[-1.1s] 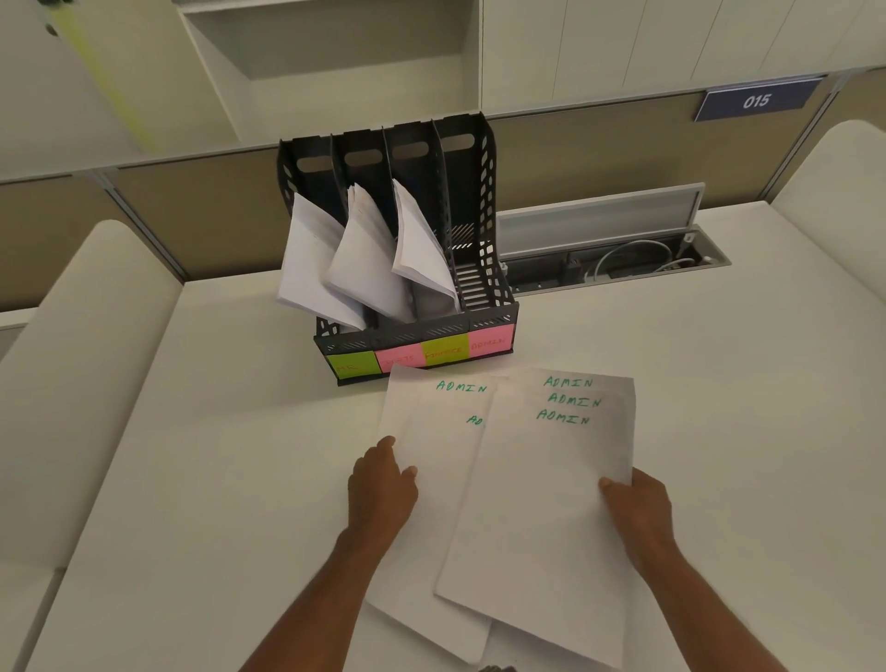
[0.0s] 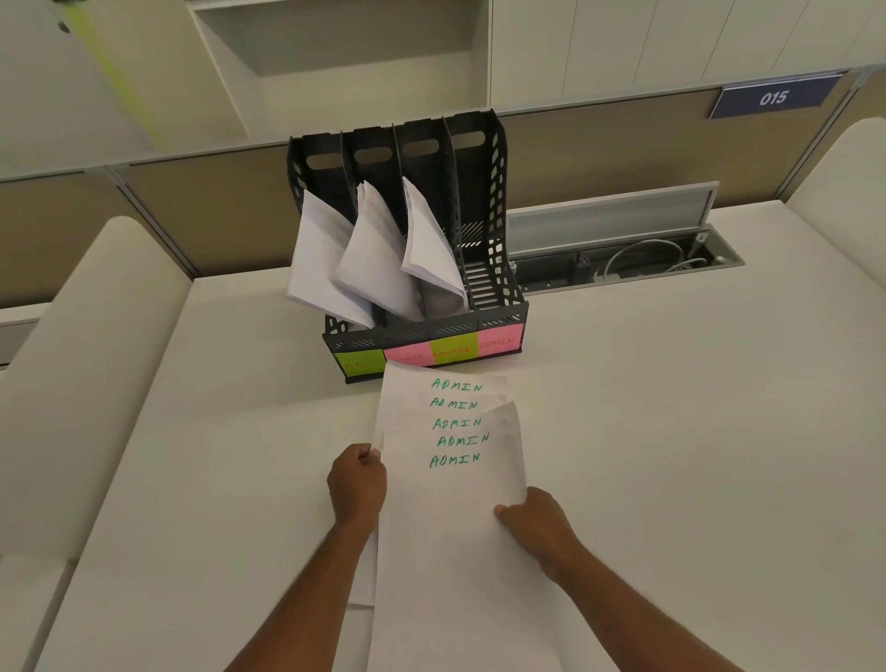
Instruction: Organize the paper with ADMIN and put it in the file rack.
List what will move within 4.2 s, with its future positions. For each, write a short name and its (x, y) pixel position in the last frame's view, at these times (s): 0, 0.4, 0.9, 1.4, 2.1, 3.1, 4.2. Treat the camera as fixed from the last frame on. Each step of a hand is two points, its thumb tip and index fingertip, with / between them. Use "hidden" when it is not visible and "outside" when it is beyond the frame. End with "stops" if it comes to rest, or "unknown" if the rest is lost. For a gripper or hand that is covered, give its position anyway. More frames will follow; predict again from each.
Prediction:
stack of white papers marked ADMIN: (454, 524) (457, 519) (465, 477) (454, 360) (463, 410) (515, 154) (472, 210)
left hand: (369, 455)/(376, 454) (378, 449)/(386, 463) (405, 460)/(409, 437) (424, 401)/(412, 374) (440, 441)/(426, 409) (508, 134)/(499, 162) (483, 227)/(486, 233)
right hand: (498, 507)/(505, 506) (492, 500)/(528, 478) (512, 438)/(518, 420) (497, 386)/(504, 361) (496, 408)/(507, 376) (533, 246)/(542, 234) (484, 276)/(486, 286)

